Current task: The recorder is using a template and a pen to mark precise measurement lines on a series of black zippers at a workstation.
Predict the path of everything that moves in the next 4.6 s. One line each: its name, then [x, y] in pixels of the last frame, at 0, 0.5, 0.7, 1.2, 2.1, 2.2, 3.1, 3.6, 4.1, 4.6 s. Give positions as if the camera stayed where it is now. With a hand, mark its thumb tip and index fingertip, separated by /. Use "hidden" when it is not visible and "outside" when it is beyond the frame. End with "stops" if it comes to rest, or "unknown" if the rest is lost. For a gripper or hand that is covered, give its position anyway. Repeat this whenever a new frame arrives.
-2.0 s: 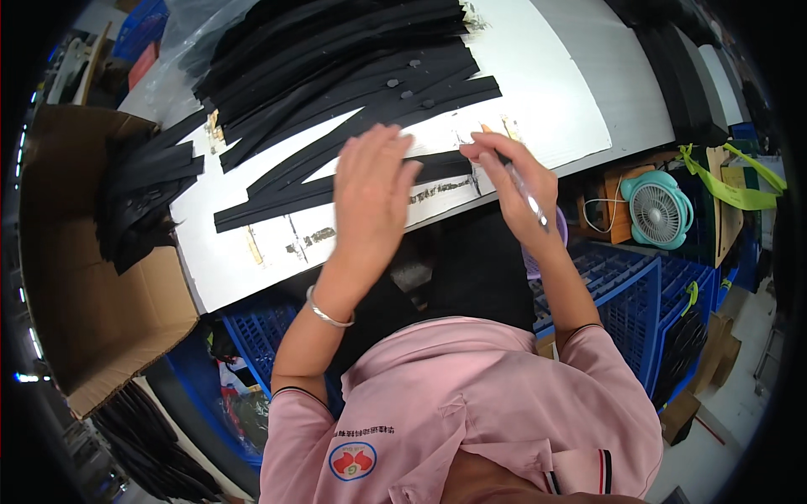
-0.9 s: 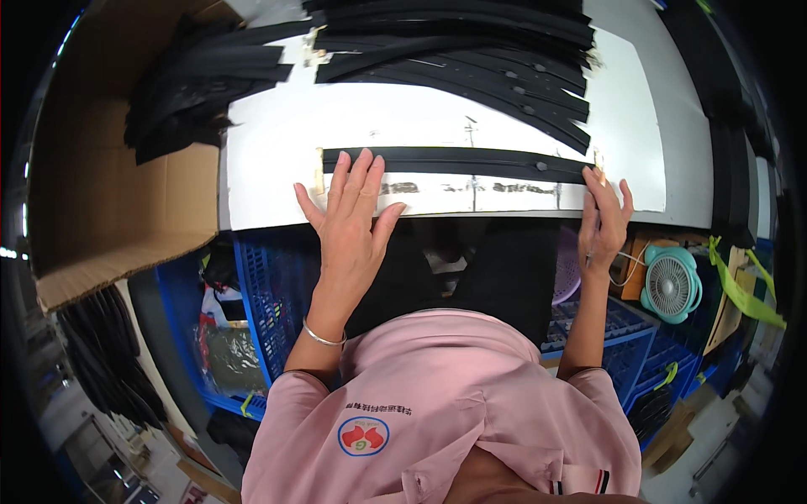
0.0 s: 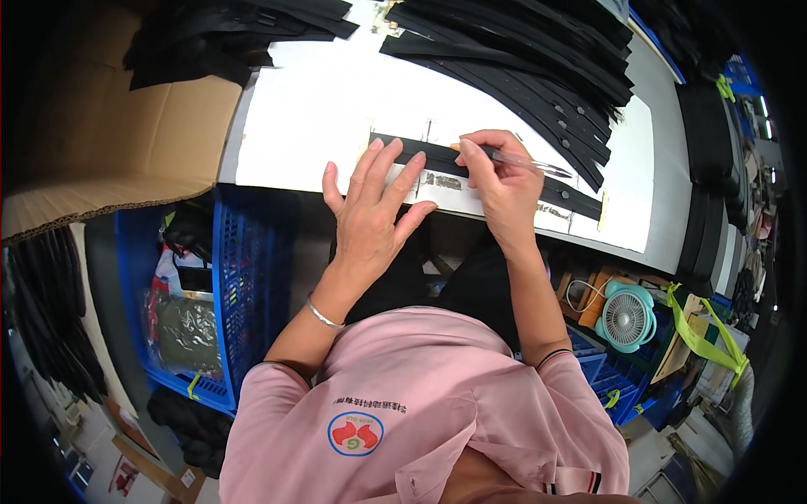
clear ballpoint pen: [514, 160] [484, 159] [477, 157] [475, 173] [559, 186] [565, 193] [535, 242] [556, 191] [556, 194] [550, 202]
left hand: [429, 208]/[420, 160] [431, 210]/[412, 157] [430, 209]/[413, 156] [428, 210]/[413, 157] [418, 209]/[401, 156] [418, 210]/[401, 156] [489, 192]/[499, 172] [499, 183]/[502, 177] stops
right hand: [466, 146]/[463, 141] [438, 149]/[440, 145] [438, 149]/[440, 143] [432, 166]/[436, 164] [525, 167]/[524, 168] [527, 170]/[526, 168] [506, 197]/[519, 177] [524, 171]/[525, 167] [524, 175]/[526, 172] [518, 191]/[522, 194]

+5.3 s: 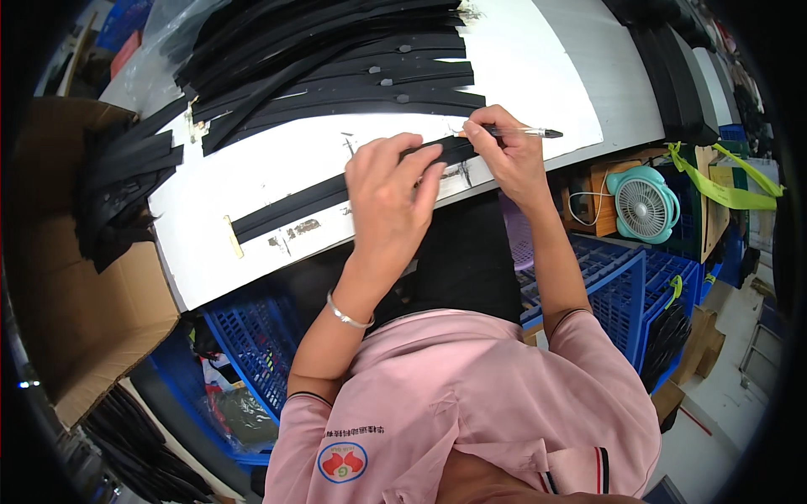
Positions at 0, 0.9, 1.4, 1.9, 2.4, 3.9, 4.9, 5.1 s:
clear ballpoint pen: [511, 131] [501, 140] [528, 143] [535, 141] [535, 148] [424, 64] [423, 61] [445, 75]
black zipper: hidden hidden hidden hidden hidden hidden [149, 250] [267, 201]
bunch of black zippers: [121, 189] [121, 189] [121, 189] [121, 189] [135, 187] [156, 234] [146, 244] [146, 244]
left hand: [433, 172]/[430, 155] [442, 165]/[440, 142] [396, 48]/outside [160, 95]/[156, 98] [102, 152]/[106, 162] [125, 189]/[117, 187] [214, 161]/[215, 140] [339, 164]/[343, 145]
right hand: [467, 129]/[469, 126] [466, 148]/[468, 148] [484, 139]/[484, 145] [491, 133]/[490, 140] [500, 135]/[498, 144] [408, 50]/[390, 26] [409, 50]/[397, 25] [420, 62]/[414, 29]

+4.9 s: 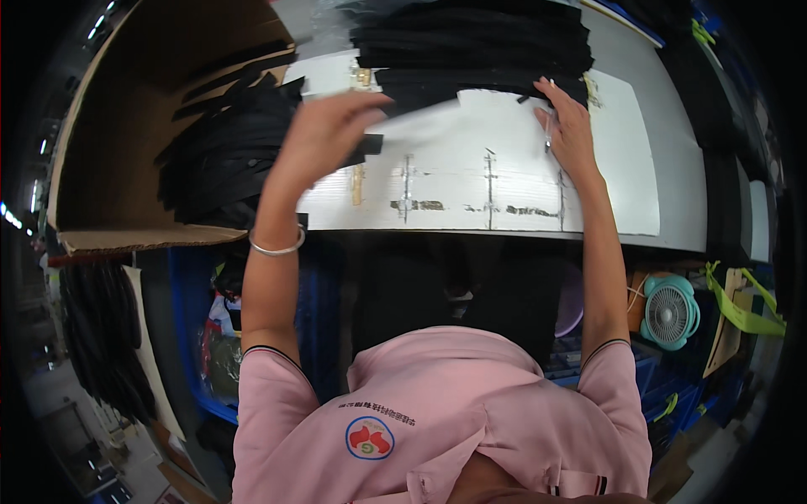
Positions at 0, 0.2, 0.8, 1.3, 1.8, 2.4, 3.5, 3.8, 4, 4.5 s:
clear ballpoint pen: [550, 123] [567, 140] [547, 239] [570, 246] [603, 192] [595, 192] [594, 188] [536, 175] [532, 176] [529, 184]
black zipper: [271, 154] [397, 172] [459, 188] [482, 190] [477, 191] stops
left hand: [378, 116]/[382, 101] [470, 171]/[476, 159] [512, 210]/[523, 190] [530, 238]/[539, 194] [533, 238]/[540, 194] [536, 239]/[540, 195] [489, 237]/[483, 186] stops
right hand: [542, 110]/[541, 87] [552, 123]/[558, 97] [537, 223]/[549, 197] [557, 227]/[572, 202] [566, 182]/[565, 182] [562, 184]/[561, 182] [552, 177]/[547, 176] [499, 173]/[499, 178] [497, 176]/[497, 178] [491, 188]/[494, 189]

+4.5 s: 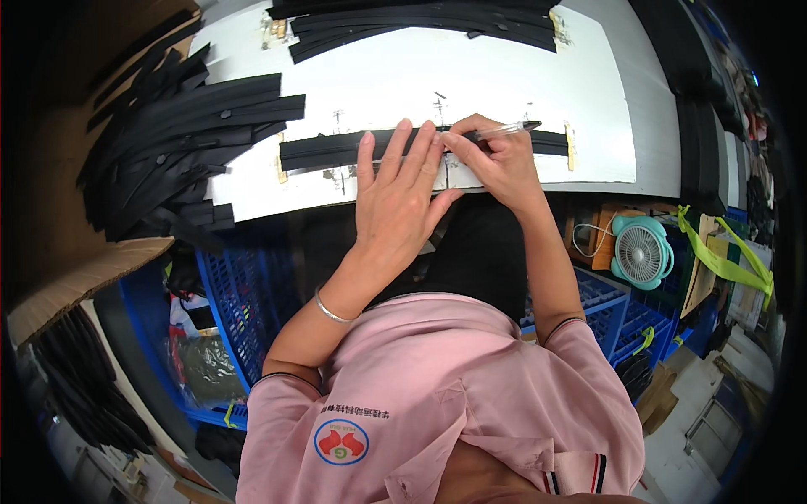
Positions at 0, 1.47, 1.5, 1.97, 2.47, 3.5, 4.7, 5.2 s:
clear ballpoint pen: [494, 132] [514, 124] [514, 125] [524, 119] [399, 102] [393, 141] [514, 198] [567, 201]
black zipper: [424, 141] [428, 140] [427, 139] [434, 139] [438, 140] [434, 140] [480, 47] [480, 47]
black zipper: [199, 121] [199, 121] [199, 121] [199, 121] [199, 121] [199, 121] [351, 128] [436, 140]
left hand: [453, 194]/[436, 141] [363, 192]/[328, 140] [366, 196]/[332, 143] [371, 198]/[341, 149] [373, 191]/[342, 149] [368, 192]/[344, 153] [410, 169]/[403, 121] [355, 196]/[330, 153]
right hand: [448, 139]/[451, 139] [463, 130]/[462, 135] [464, 130]/[463, 135] [473, 118]/[471, 118] [350, 123]/[358, 122] [354, 157]/[356, 151] [489, 168]/[492, 137] [553, 167]/[559, 147]

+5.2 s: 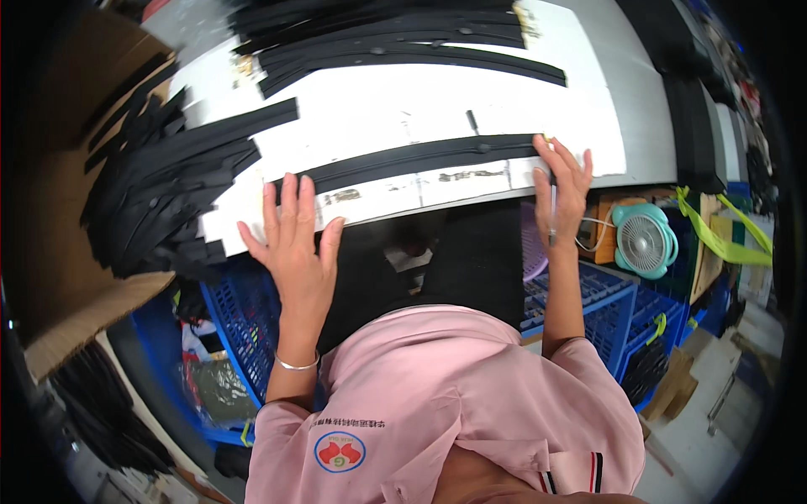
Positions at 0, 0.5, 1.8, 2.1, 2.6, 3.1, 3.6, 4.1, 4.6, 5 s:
clear ballpoint pen: [552, 202] [547, 193] [370, 161] [392, 163] [472, 138] [469, 144] [454, 149] [558, 138] [539, 138] [540, 140]
right hand: [534, 168]/[538, 146] [503, 158]/[498, 136] [328, 178]/[333, 176] [349, 175]/[347, 176] [428, 133]/[429, 138] [421, 137]/[423, 139] [426, 158]/[429, 161] [520, 129]/[511, 134] [507, 130]/[501, 133] [506, 138]/[502, 142]

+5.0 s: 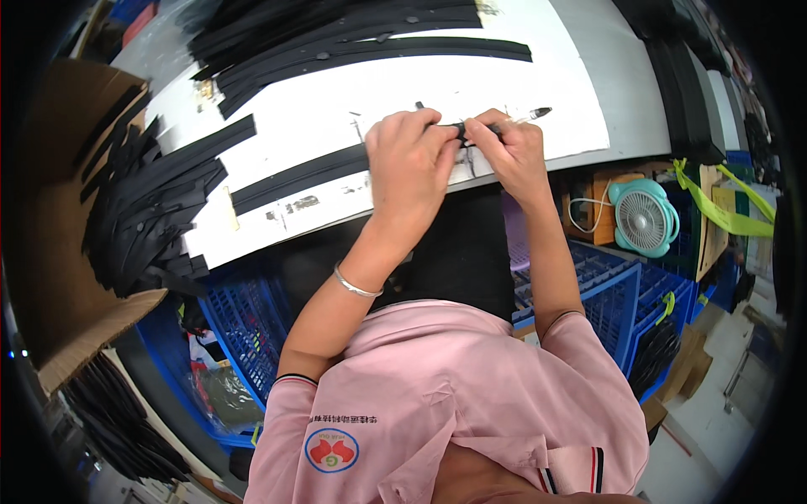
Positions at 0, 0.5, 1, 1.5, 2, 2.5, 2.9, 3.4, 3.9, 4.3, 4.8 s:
clear ballpoint pen: [511, 123] [513, 159] [487, 89] [461, 205] [526, 187] [520, 125] [519, 128] [515, 129] [498, 124] [419, 123] [414, 128]
black zipper: [366, 157] [363, 155] [348, 50] [376, 69] stops
black zipper: [171, 164] [171, 164] [183, 160] [312, 157] [376, 156] [366, 159] stops
left hand: [455, 147]/[453, 134] [286, 153]/[284, 130] [248, 138]/[239, 128] [411, 177]/[406, 144] [408, 194]/[406, 153] [411, 195]/[407, 155] [411, 195]/[407, 155] [406, 197]/[398, 156] [375, 203]/[356, 165] unknown
right hand: [473, 126]/[471, 131] [463, 132]/[470, 118] [456, 67]/[474, 56] [436, 186]/[443, 159] [501, 159]/[509, 139] [481, 122]/[478, 124] [480, 122]/[476, 131] [479, 138]/[482, 147] [445, 126]/[439, 135] [381, 137]/[387, 139] [378, 145]/[388, 151]

